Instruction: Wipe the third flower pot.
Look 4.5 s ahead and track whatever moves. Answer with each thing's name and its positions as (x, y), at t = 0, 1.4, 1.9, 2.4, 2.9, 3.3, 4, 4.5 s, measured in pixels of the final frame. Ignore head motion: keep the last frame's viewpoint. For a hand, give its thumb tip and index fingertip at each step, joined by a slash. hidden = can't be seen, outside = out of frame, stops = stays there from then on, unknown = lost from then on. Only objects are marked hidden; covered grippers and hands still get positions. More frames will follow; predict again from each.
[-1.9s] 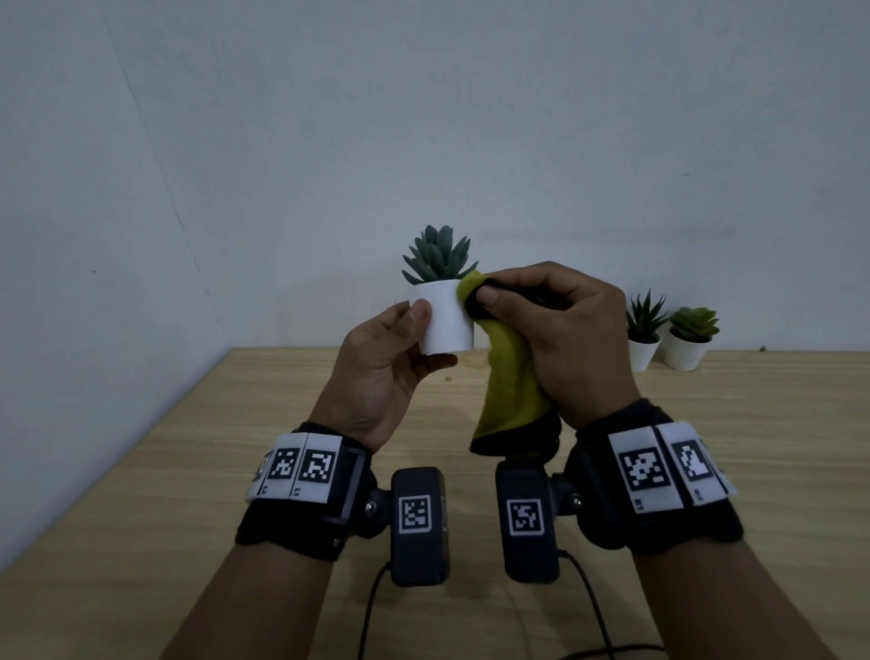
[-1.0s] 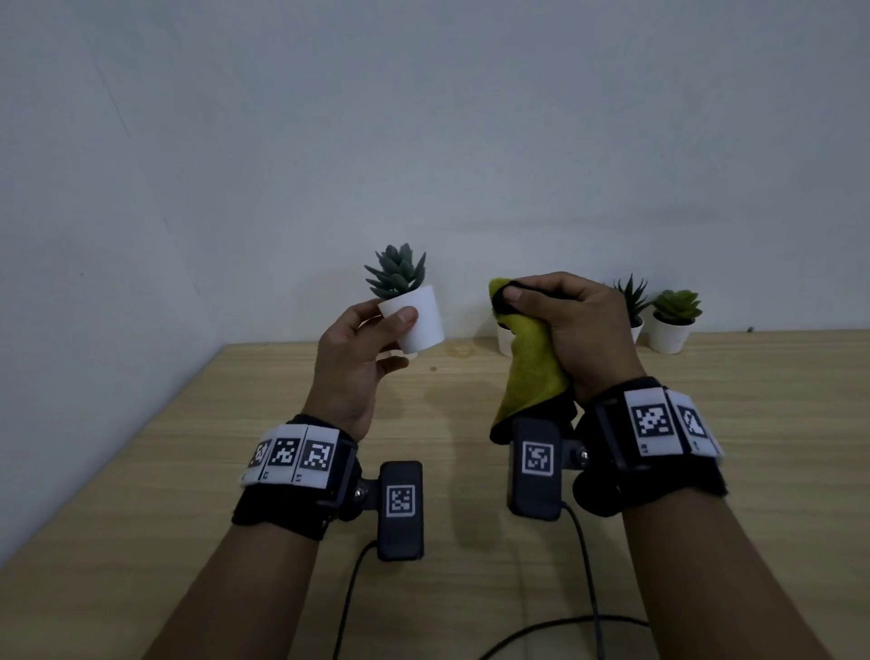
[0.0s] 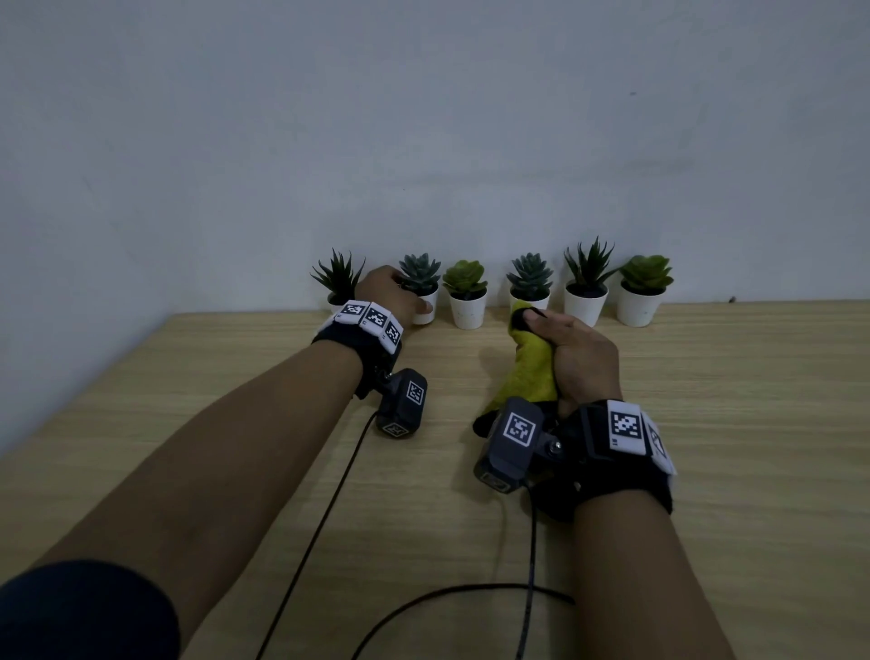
blue-green succulent in white pot: (420, 288) hidden hidden hidden (232, 333) stops
light green succulent in white pot: (466, 294) (470, 297) (453, 275) (346, 294) (285, 295) (293, 297) (287, 286) (280, 283)
yellow cloth with black trim: (526, 370) (535, 363) (527, 353) (426, 353) (365, 368) (357, 364) (363, 360) (354, 374)
left hand: (433, 306)/(410, 292) (480, 286)/(476, 266) (452, 247)/(444, 231) (306, 266)/(322, 241) (276, 302)/(273, 237) (272, 300)/(290, 260) (276, 292)/(282, 251) (265, 284)/(278, 257)
right hand: (522, 317)/(525, 315) (538, 313)/(542, 313) (527, 292)/(532, 291) (401, 284)/(401, 269) (313, 308)/(312, 290) (310, 294)/(311, 276) (316, 287)/(316, 270) (303, 300)/(302, 282)

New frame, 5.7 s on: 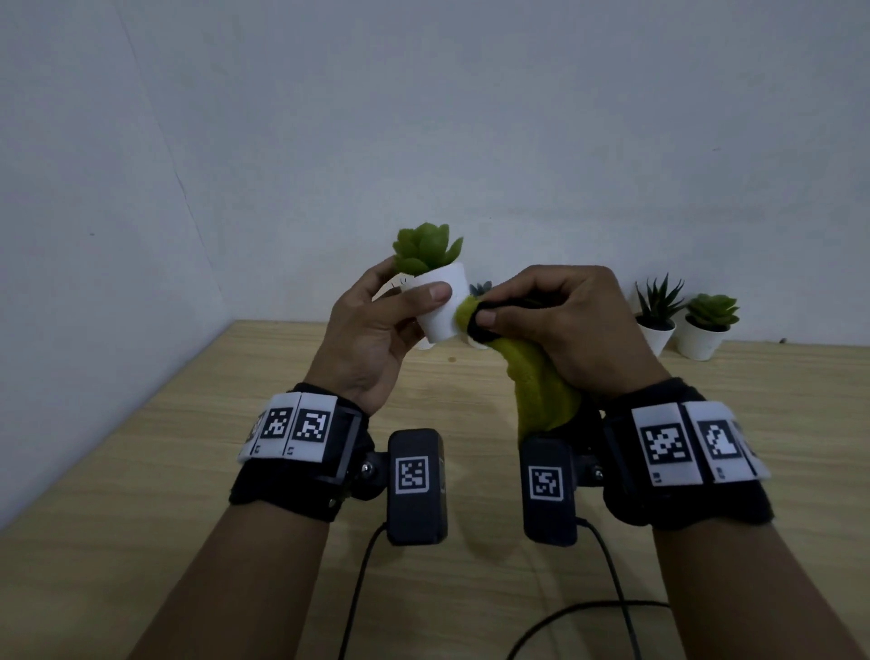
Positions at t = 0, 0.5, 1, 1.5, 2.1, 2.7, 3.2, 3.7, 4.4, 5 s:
light green succulent in white pot: (436, 283) (445, 279) (440, 267) (445, 281) (443, 278) (445, 276) (453, 271) (447, 260) stops
yellow cloth with black trim: (540, 381) (526, 365) (536, 381) (527, 369) (531, 377) (539, 379) (537, 366) (536, 372) (545, 373) (544, 372)
left hand: (441, 294)/(431, 261) (432, 287)/(433, 265) (426, 272)/(429, 267) (432, 285)/(431, 280) (431, 281)/(430, 274) (421, 282)/(438, 272) (447, 285)/(458, 276) (438, 282)/(437, 269) (436, 279)/(443, 269) (428, 279)/(446, 270)
right hand: (482, 316)/(485, 299) (492, 293)/(495, 278) (486, 310)/(490, 296) (485, 297)/(489, 281) (484, 303)/(488, 288) (487, 306)/(491, 289) (499, 288)/(506, 277) (494, 293)/(498, 280) stops

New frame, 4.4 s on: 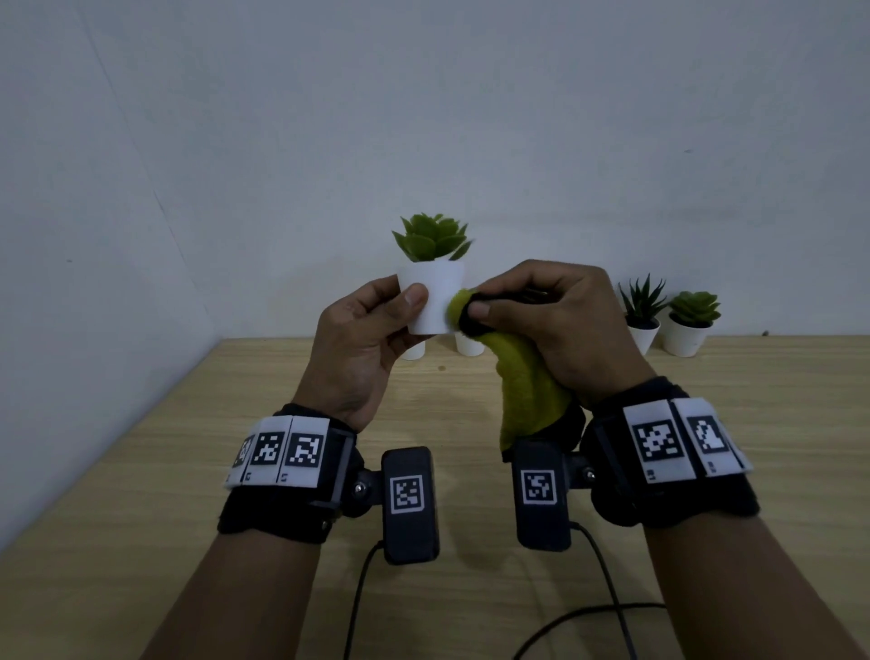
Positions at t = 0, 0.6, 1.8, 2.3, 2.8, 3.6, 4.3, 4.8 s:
light green succulent in white pot: (432, 275) (433, 274) (434, 275) (434, 265) (455, 275) (516, 270) (522, 276) (510, 284)
yellow cloth with black trim: (530, 381) (529, 380) (517, 365) (528, 375) (484, 370) (466, 357) (459, 370) (441, 368)
left hand: (418, 292)/(425, 281) (409, 292)/(428, 282) (414, 287)/(432, 285) (419, 273)/(429, 275) (452, 295)/(465, 279) (456, 307)/(451, 265) (446, 283)/(478, 284) (460, 297)/(456, 294)
right hand: (477, 308)/(480, 292) (478, 306)/(483, 292) (482, 288)/(488, 274) (486, 296)/(492, 284) (505, 276)/(491, 288) (525, 270)/(507, 268) (538, 269)/(510, 266) (526, 281)/(502, 280)

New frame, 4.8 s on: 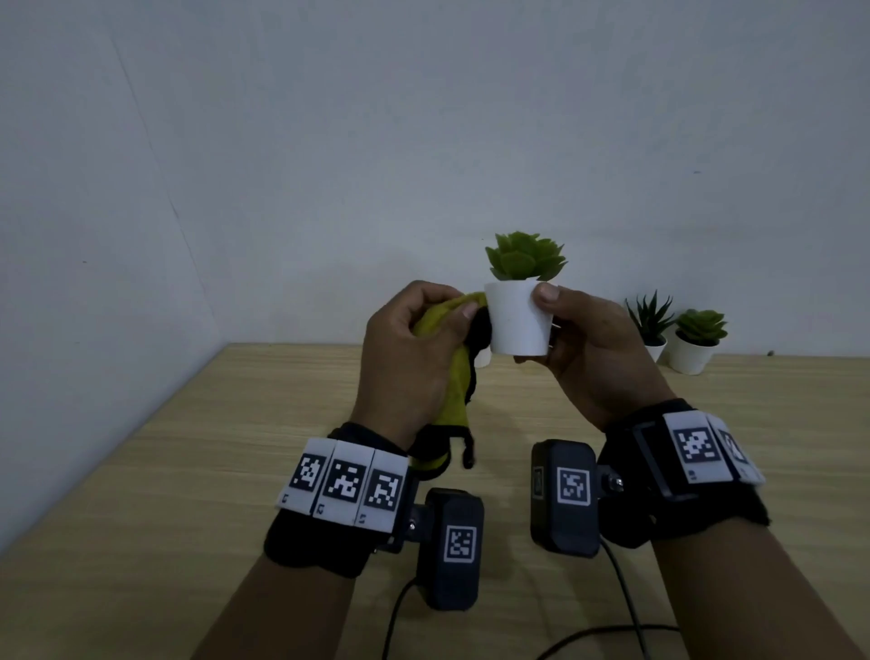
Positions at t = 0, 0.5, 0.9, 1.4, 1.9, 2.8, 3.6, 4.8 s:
yellow cloth with black trim: (451, 377) (458, 377) (454, 377) (455, 373) (453, 375) (449, 374) (436, 372) (437, 360)
left hand: (472, 306)/(469, 303) (486, 315)/(475, 306) (481, 309)/(468, 302) (487, 313)/(473, 300) (488, 318)/(475, 309) (486, 313)/(472, 310) (471, 311)/(460, 312) (469, 301)/(462, 291)
right hand: (539, 292)/(514, 291) (521, 302)/(530, 303) (519, 296)/(522, 301) (524, 306)/(513, 303) (538, 294)/(526, 294) (540, 299)/(517, 281) (538, 283)/(512, 279) (548, 309)/(531, 275)

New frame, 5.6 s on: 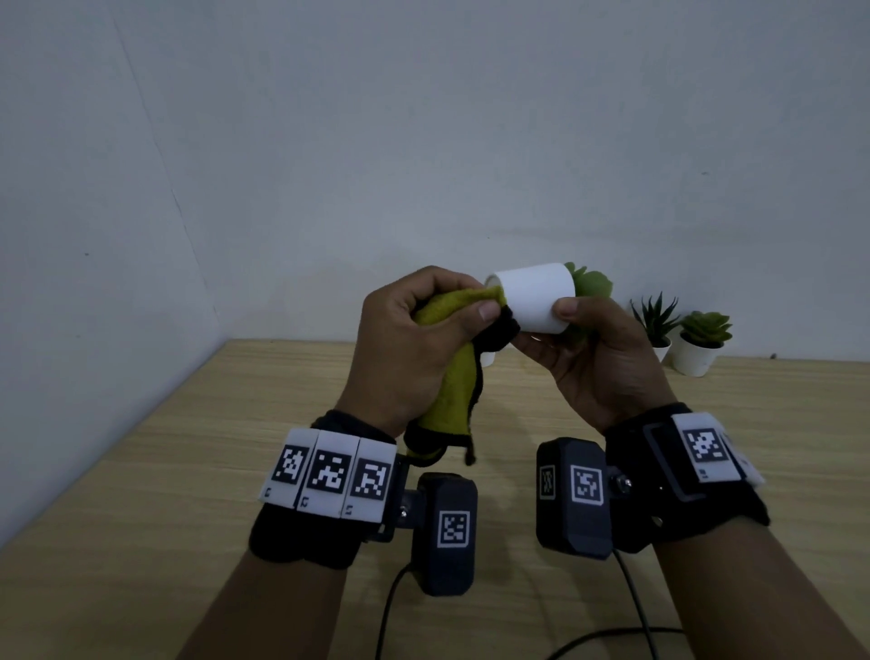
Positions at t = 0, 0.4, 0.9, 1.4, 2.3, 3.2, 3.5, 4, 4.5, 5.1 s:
light green succulent in white pot: (546, 295) (537, 302) (531, 303) (523, 304) (513, 291) (516, 288) (506, 289) (504, 291) (507, 291) (536, 299)
yellow cloth with black trim: (453, 369) (442, 358) (447, 376) (438, 365) (438, 362) (445, 367) (437, 365) (437, 370) (435, 370) (427, 377)
left hand: (487, 307)/(480, 295) (455, 288)/(448, 282) (490, 330)/(485, 314) (472, 309)/(462, 297) (468, 305)/(459, 296) (475, 305)/(466, 298) (468, 304)/(459, 297) (470, 307)/(459, 300) (462, 309)/(453, 302) (440, 317)/(436, 315)
right hand: (556, 306)/(534, 276) (543, 326)/(532, 279) (533, 337)/(531, 273) (532, 318)/(514, 280) (539, 300)/(506, 289) (540, 286)/(510, 288) (535, 295)/(507, 285) (531, 304)/(507, 296) (530, 290)/(497, 287) (541, 301)/(534, 297)

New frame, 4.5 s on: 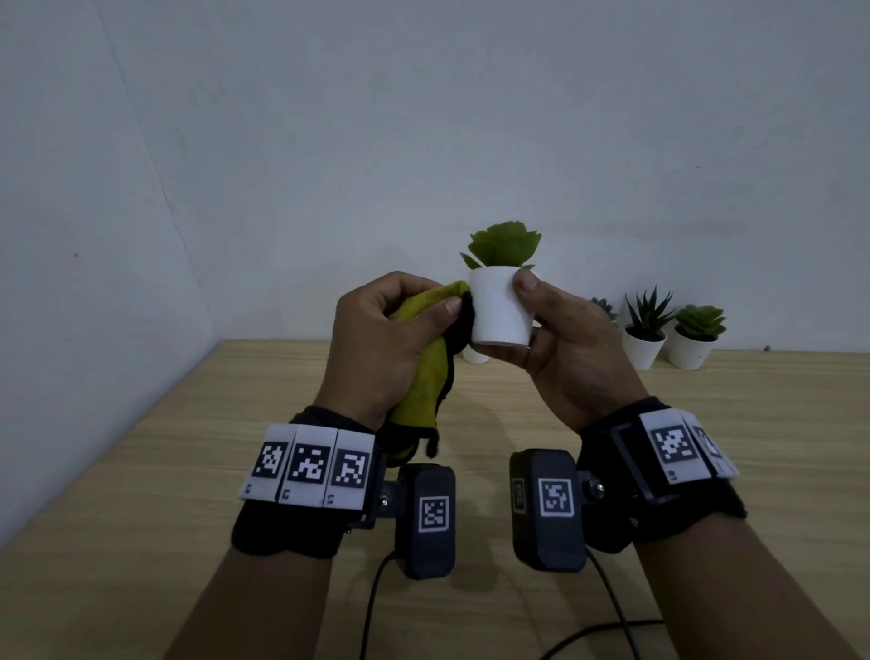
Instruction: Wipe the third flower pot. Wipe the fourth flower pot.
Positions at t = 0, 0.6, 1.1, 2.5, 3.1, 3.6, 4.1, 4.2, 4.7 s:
light green succulent in white pot: (500, 284) (530, 292) (538, 324) (534, 329) (534, 329) (534, 329) hidden hidden hidden
blue-green succulent in white pot: (602, 310) (602, 310) (602, 310) (602, 310) (579, 335) (616, 298) (587, 330) (588, 327) (572, 313)
yellow cloth with black trim: (430, 365) (422, 372) (422, 409) (441, 411) (443, 411) (444, 400) (471, 368) (464, 375) (455, 375)
left hand: (456, 303)/(447, 296) (434, 312)/(430, 310) (411, 353)/(432, 370) (423, 360)/(430, 363) (432, 359)/(436, 362) (436, 346)/(438, 352) (502, 302)/(497, 293) (504, 309)/(498, 298) (494, 315)/(484, 303)
right hand: (523, 283)/(490, 280) (535, 294)/(527, 290) (522, 328)/(541, 330) (585, 306)/(617, 289) (574, 331)/(601, 312) (602, 291)/(618, 280) (583, 310)/(553, 276) (582, 309)/(552, 274) (547, 302)/(533, 278)

